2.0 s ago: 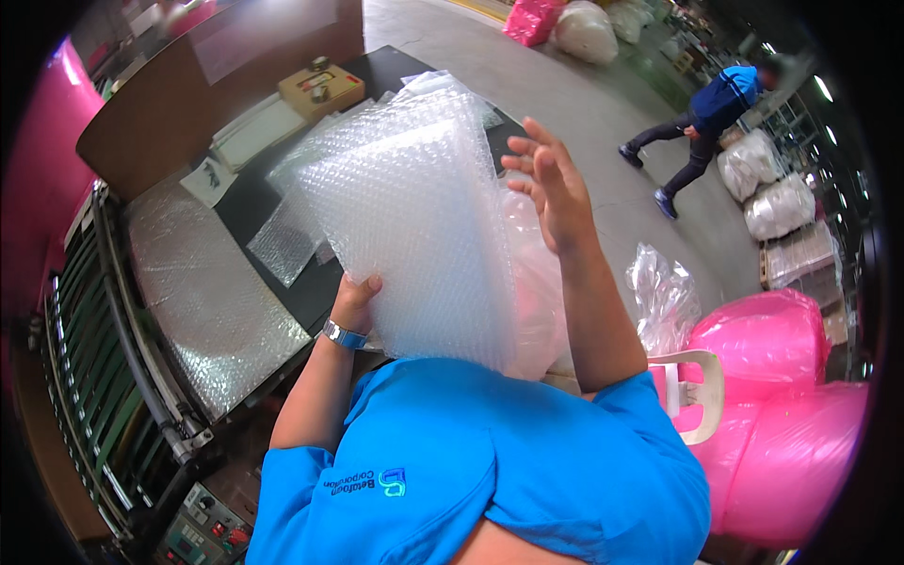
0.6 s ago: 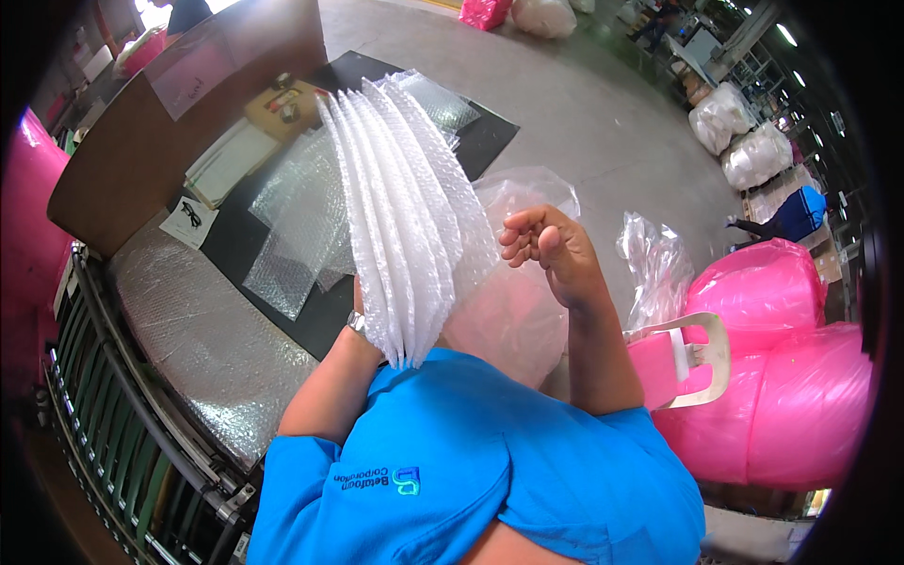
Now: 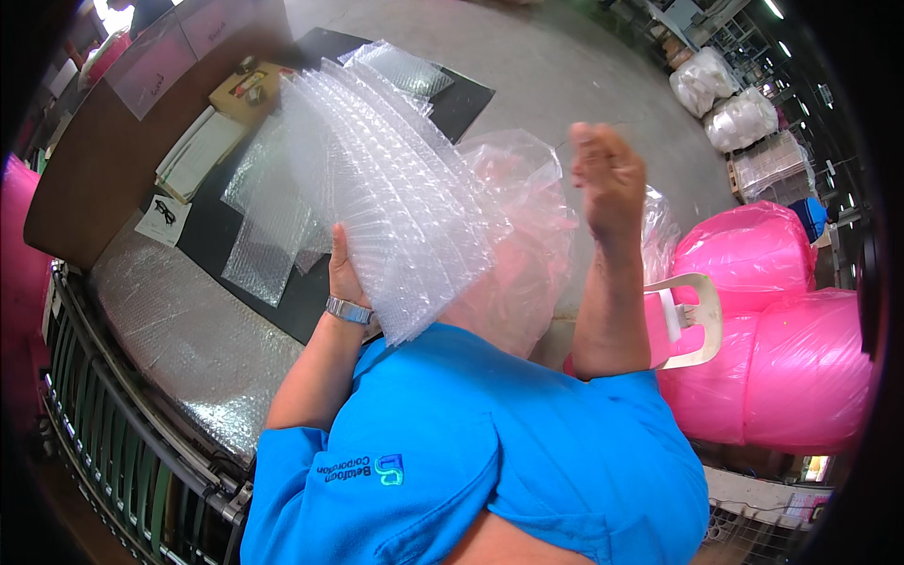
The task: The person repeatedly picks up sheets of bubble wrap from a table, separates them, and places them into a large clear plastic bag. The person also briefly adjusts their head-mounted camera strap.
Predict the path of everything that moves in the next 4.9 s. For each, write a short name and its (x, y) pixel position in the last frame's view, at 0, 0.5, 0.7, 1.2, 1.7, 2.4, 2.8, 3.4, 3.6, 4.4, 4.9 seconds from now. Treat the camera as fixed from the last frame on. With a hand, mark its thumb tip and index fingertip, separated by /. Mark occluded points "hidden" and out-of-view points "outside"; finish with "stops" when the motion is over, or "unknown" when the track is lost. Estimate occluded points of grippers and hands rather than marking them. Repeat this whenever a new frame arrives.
stack of bubble wrap sheets: (395, 198) (397, 195) (402, 194) (402, 195) (382, 192) (252, 271) (239, 320) (257, 320) (258, 316) (274, 298) hidden
left hand: (336, 223)/(388, 204) (334, 227)/(383, 208) (339, 228)/(386, 210) (341, 228)/(382, 211) (332, 232)/(360, 215) (224, 322)/(255, 271) (216, 368)/(240, 312) (236, 367)/(266, 317) (238, 361)/(270, 311) (244, 357)/(277, 307) unknown
right hand: (567, 132)/(576, 168) (496, 141)/(513, 164) (498, 133)/(506, 152) (518, 119)/(528, 141) (473, 157)/(488, 170) (356, 148)/(343, 125) (122, 266)/(137, 238) (61, 211)/(82, 188) (114, 246)/(125, 219) (99, 257)/(129, 220) (84, 142)/(106, 127)

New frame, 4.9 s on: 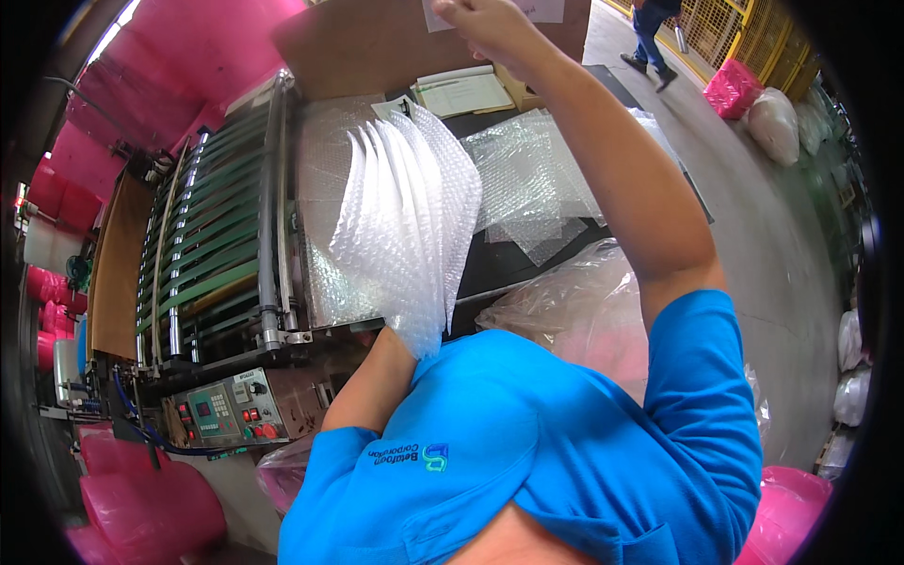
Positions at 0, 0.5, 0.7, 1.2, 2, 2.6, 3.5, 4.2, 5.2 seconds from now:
stack of bubble wrap sheets: hidden hidden hidden (421, 201) (518, 164) (516, 206) (534, 306) (649, 270) (592, 286)
large clear plastic bag: (579, 311) (579, 311) (579, 311) (579, 311) (579, 311) (579, 311) (579, 311) (678, 310) (559, 239)
right hand: (428, 8)/(443, 15) (450, 123)/(470, 123) (451, 80)/(478, 86) (430, 139)/(440, 102) (563, 185)/(530, 183) (567, 218)/(546, 204) (578, 317)/(575, 303) (649, 316)/(657, 299) (644, 266)/(647, 260)

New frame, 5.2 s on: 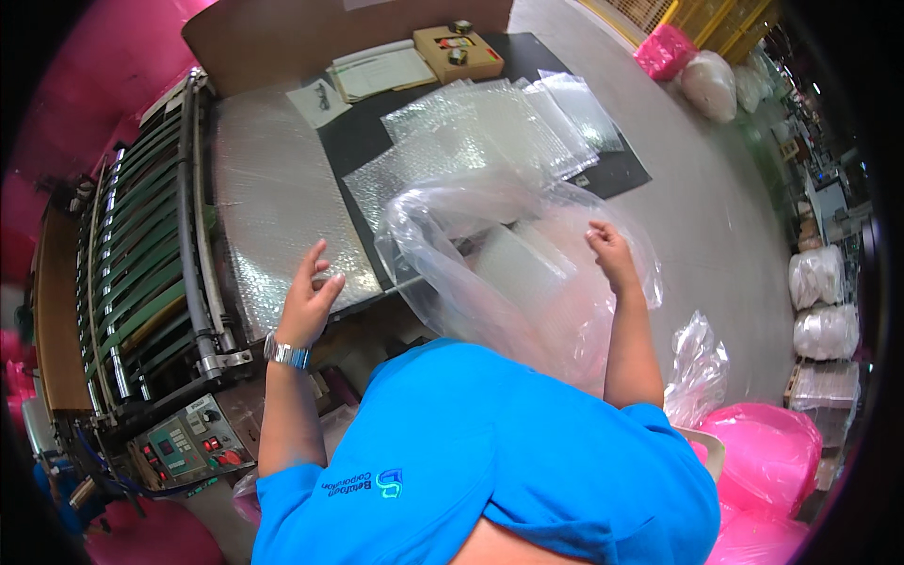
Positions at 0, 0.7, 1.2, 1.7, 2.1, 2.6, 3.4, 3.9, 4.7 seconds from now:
black waist pouch with strap: hidden hidden hidden (487, 300) (478, 305) (421, 322) (340, 346) hidden hidden

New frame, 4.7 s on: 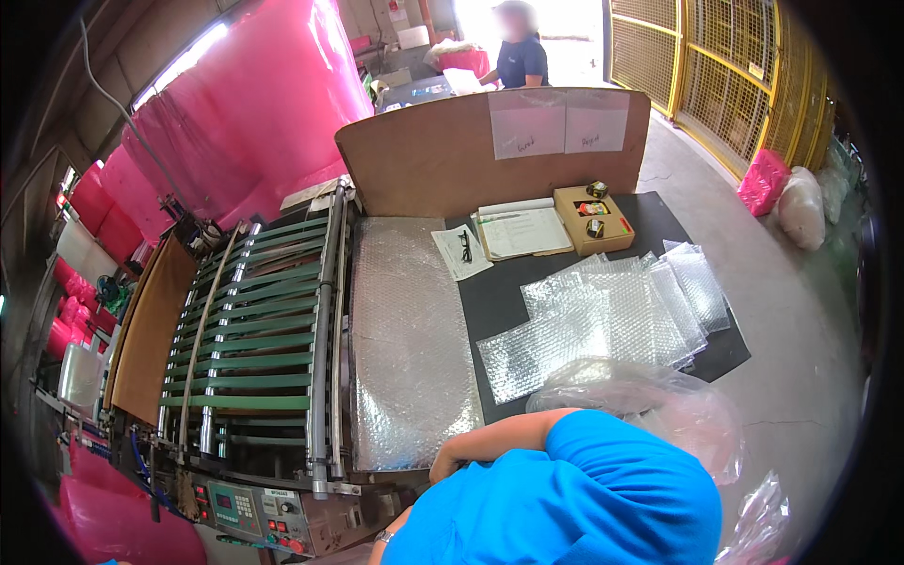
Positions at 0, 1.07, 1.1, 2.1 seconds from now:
black waist pouch with strap: hidden (483, 438) (490, 437) (572, 507)
left hand: (431, 515)/(435, 513) (391, 526)/(396, 523) (390, 529)/(394, 525) (369, 531)/(362, 513)
right hand: (439, 497)/(445, 498) (468, 411)/(462, 414) (474, 410)/(467, 412) (718, 349)/(690, 323)

